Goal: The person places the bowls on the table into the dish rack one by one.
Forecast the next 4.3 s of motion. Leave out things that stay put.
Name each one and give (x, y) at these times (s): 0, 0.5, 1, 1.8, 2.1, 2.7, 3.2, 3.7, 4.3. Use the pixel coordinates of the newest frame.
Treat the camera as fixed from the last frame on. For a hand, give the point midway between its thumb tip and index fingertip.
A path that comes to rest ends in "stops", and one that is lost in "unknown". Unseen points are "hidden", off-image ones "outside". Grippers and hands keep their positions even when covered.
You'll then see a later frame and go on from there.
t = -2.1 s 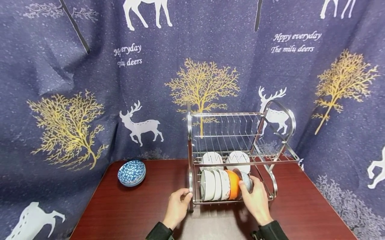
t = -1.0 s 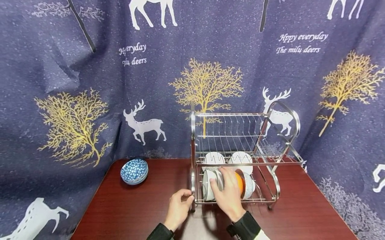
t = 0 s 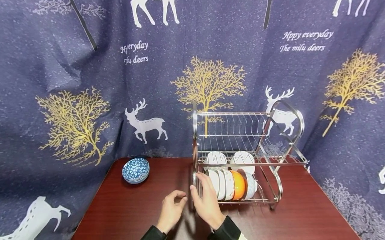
blue and white patterned bowl: (135, 169) (135, 169) (135, 169) (136, 170) (135, 174) (134, 175) (135, 173) (151, 175) (169, 187)
left hand: (185, 197) (155, 192) (129, 180) (122, 179) (120, 176) (120, 174) (118, 172) (135, 172) (153, 180)

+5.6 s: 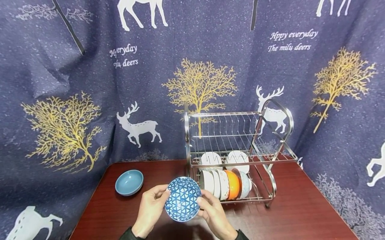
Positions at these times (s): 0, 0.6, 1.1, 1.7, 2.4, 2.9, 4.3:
blue and white patterned bowl: (183, 199) (205, 195) (227, 188) (251, 180) (259, 176) (257, 175) (249, 181)
left hand: (169, 189) (182, 189) (190, 193) stops
right hand: (195, 197) (217, 191) (240, 186) (264, 178) (262, 180) (257, 180) (250, 180)

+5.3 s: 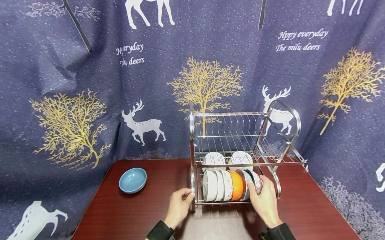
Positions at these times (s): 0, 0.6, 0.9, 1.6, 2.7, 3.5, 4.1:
left hand: (194, 195) (193, 196) (193, 197) (182, 199) (130, 194) (123, 192) (124, 193)
right hand: (256, 181) (237, 174) (225, 174) (203, 181) (194, 183) (192, 185) (191, 188)

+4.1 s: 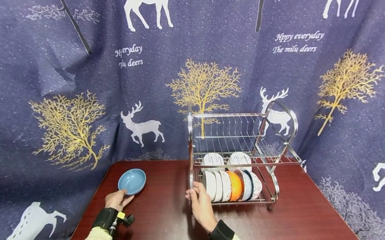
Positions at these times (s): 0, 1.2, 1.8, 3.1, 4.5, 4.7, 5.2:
plain blue bowl: (132, 182) (162, 190) (177, 198) (209, 190) (254, 176) (257, 177) (264, 175)
left hand: (122, 194) (154, 202) (166, 204) (185, 194) (191, 194) stops
right hand: (190, 188) (190, 189) (189, 191) (223, 188) (265, 176) (267, 178) (268, 178)

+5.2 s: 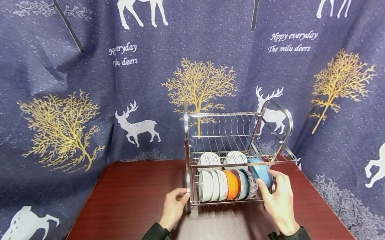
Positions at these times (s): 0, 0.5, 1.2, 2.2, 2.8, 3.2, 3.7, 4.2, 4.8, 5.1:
blue and white patterned bowl: (252, 187) (252, 187) (252, 187) (252, 187) (252, 187) (252, 187) (252, 187) (252, 187) (256, 183) (260, 183)
plain blue bowl: (260, 173) (259, 174) (256, 180) (259, 183) (259, 183) (259, 183) (259, 183) (259, 183) (262, 183) (266, 183)
pale gray-blue bowl: (244, 185) (244, 185) (244, 185) (244, 185) (244, 185) (244, 185) (244, 185) (244, 185) (248, 184) (252, 184)
two-tier metal dish rack: (232, 157) (232, 157) (232, 157) (232, 157) (232, 157) (232, 157) (232, 157) (232, 156) (235, 157) (240, 156)
right hand: (264, 177) (259, 177) (258, 179) (267, 180) (273, 181) (270, 183) (271, 183) (271, 182) (273, 183) (278, 183)

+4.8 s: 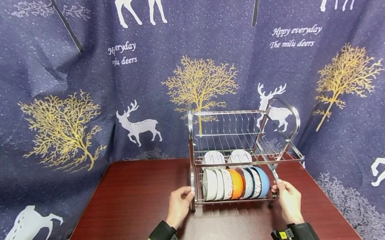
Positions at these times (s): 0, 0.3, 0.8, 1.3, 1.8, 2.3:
blue and white patterned bowl: (256, 183) (261, 183) (271, 183) (280, 184) (288, 184) (291, 184)
plain blue bowl: (264, 182) (269, 182) (279, 183) (288, 183) (296, 183) (298, 184)
pale gray-blue bowl: (249, 183) (253, 183) (263, 184) (272, 184) (281, 185) (283, 184)
two-tier metal dish rack: (237, 155) (242, 155) (252, 155) (260, 155) (268, 155) (270, 155)
left hand: (193, 192) (198, 192) (208, 191) (217, 192) (226, 192) (229, 193)
right hand: (276, 182) (281, 182) (290, 183) (301, 182) (308, 182) (311, 182)

